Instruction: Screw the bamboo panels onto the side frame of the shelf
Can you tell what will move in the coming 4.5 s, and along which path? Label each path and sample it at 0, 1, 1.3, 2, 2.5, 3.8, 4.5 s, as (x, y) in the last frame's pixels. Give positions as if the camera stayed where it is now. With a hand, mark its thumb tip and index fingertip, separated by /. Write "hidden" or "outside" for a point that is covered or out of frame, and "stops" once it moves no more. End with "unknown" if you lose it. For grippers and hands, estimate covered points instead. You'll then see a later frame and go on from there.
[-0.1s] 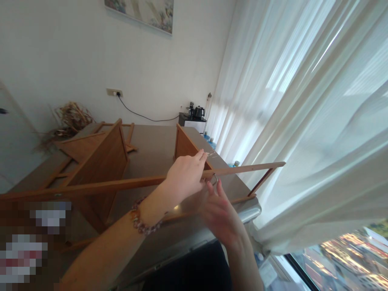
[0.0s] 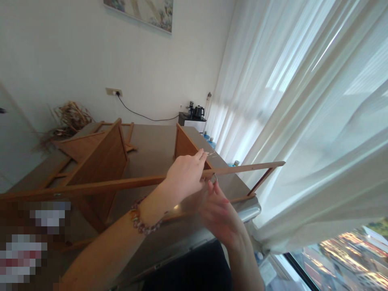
small metal hex key: (215, 179) (211, 171) (205, 178) (210, 180) (213, 181) (226, 176) (228, 180)
left hand: (203, 178)/(206, 155) (203, 176)/(205, 156) (203, 177)/(205, 156) (201, 180)/(208, 155) (200, 182)/(207, 153) (225, 177)/(206, 154) (222, 178)/(206, 154)
right hand: (217, 184)/(210, 184) (216, 179)/(210, 169) (213, 181)/(207, 171) (210, 182)/(215, 172) (210, 183)/(212, 188) (225, 177)/(228, 175) (227, 179)/(238, 176)

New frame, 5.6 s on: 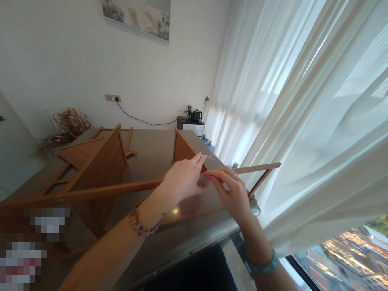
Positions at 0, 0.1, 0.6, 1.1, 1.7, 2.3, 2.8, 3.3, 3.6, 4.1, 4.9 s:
small metal hex key: (205, 178) (205, 179) (220, 173) (220, 180) (210, 184) (207, 180) (207, 180) (215, 176) (221, 174) (216, 178) (207, 186)
left hand: (206, 190)/(204, 159) (208, 188)/(204, 159) (215, 190)/(205, 158) (213, 190)/(204, 157) (210, 196)/(204, 156) (203, 191)/(205, 157) (211, 206)/(206, 155) (216, 201)/(205, 156) (217, 200)/(206, 157) (203, 187)/(206, 157) (211, 198)/(206, 156)
right hand: (214, 178)/(208, 176) (212, 181)/(204, 176) (217, 178)/(220, 172) (216, 180)/(225, 184) (213, 181)/(211, 201) (218, 190)/(212, 184) (214, 188)/(210, 187) (215, 178)/(216, 173) (213, 178)/(222, 171) (214, 180)/(220, 182) (212, 178)/(214, 190)

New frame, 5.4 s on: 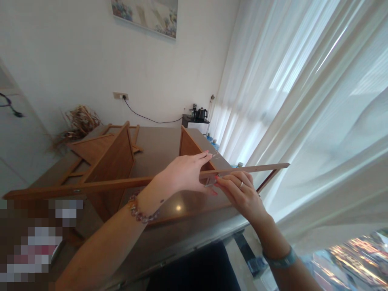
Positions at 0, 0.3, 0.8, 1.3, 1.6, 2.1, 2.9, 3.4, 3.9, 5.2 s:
small metal hex key: (212, 182) (226, 171) (226, 177) (216, 182) (213, 181) (215, 182) (220, 178) (227, 177) (217, 180) (211, 179)
left hand: (217, 195)/(212, 155) (219, 196)/(212, 155) (218, 195)/(212, 155) (212, 199)/(212, 155) (209, 192)/(214, 155) (208, 191)/(213, 155) (216, 193)/(213, 155) unknown
right hand: (221, 187)/(216, 183) (223, 174)/(228, 167) (222, 177)/(232, 178) (222, 174)/(213, 186) (219, 175)/(212, 186) (223, 182)/(221, 180) (226, 174)/(215, 184) (224, 176)/(235, 173) (221, 177)/(215, 196) (228, 185)/(216, 183)

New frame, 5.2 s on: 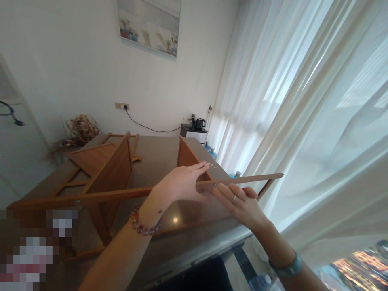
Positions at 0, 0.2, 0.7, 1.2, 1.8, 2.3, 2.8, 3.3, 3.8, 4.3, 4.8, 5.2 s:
small metal hex key: (208, 189) (206, 190) (220, 188) (214, 190) (209, 191) (208, 186) (223, 184) (219, 189) (210, 194) (211, 192) (209, 192) (213, 190)
left hand: (211, 201)/(209, 165) (211, 205)/(208, 165) (215, 204)/(209, 166) (214, 204)/(210, 165) (205, 198)/(209, 166) (207, 196)/(209, 165) (208, 197)/(209, 166) (208, 197)/(209, 166) (208, 204)/(210, 166) (217, 201)/(210, 166) (217, 202)/(210, 166) (216, 194)/(210, 166)
right hand: (224, 195)/(213, 193) (216, 193)/(212, 193) (220, 188)/(224, 187) (218, 186)/(213, 205) (217, 191)/(221, 195) (219, 187)/(219, 193) (216, 186)/(224, 182) (216, 189)/(227, 198) (215, 184)/(210, 205) (215, 185)/(214, 203) (217, 183)/(214, 200) (216, 187)/(218, 202)

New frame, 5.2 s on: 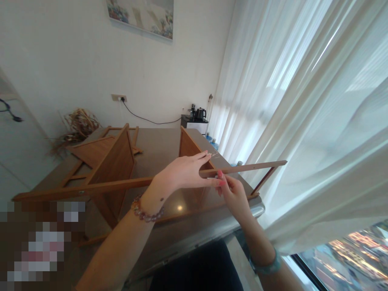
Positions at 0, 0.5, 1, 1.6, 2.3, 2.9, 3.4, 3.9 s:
small metal hex key: (216, 179) (211, 178) (220, 175) (223, 176) (213, 181) (209, 180) (223, 172) (218, 180)
left hand: (219, 182)/(212, 155) (220, 185)/(212, 155) (211, 181)/(211, 156) (210, 180)/(211, 156) (218, 191)/(211, 157) (218, 191)/(211, 156) (219, 187)/(211, 157) (216, 179)/(211, 156)
right hand: (219, 175)/(221, 189) (221, 178)/(221, 178) (222, 172)/(219, 188) (221, 177)/(231, 179) (217, 176)/(221, 181) (217, 182)/(218, 181) (222, 173)/(226, 166) (221, 179)/(221, 192)

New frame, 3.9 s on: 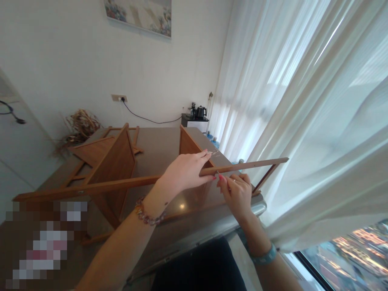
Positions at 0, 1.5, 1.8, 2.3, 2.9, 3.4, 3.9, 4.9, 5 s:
small metal hex key: (218, 178) (219, 184) (230, 181) (227, 179) (222, 181) (229, 177) (221, 177) stops
right hand: (221, 178)/(221, 190) (224, 177)/(220, 185) (234, 178)/(230, 180) (232, 179)/(226, 180) (222, 182)/(220, 185) (233, 180)/(228, 178) (225, 185)/(223, 180) (225, 190)/(219, 179) (224, 189)/(219, 183)

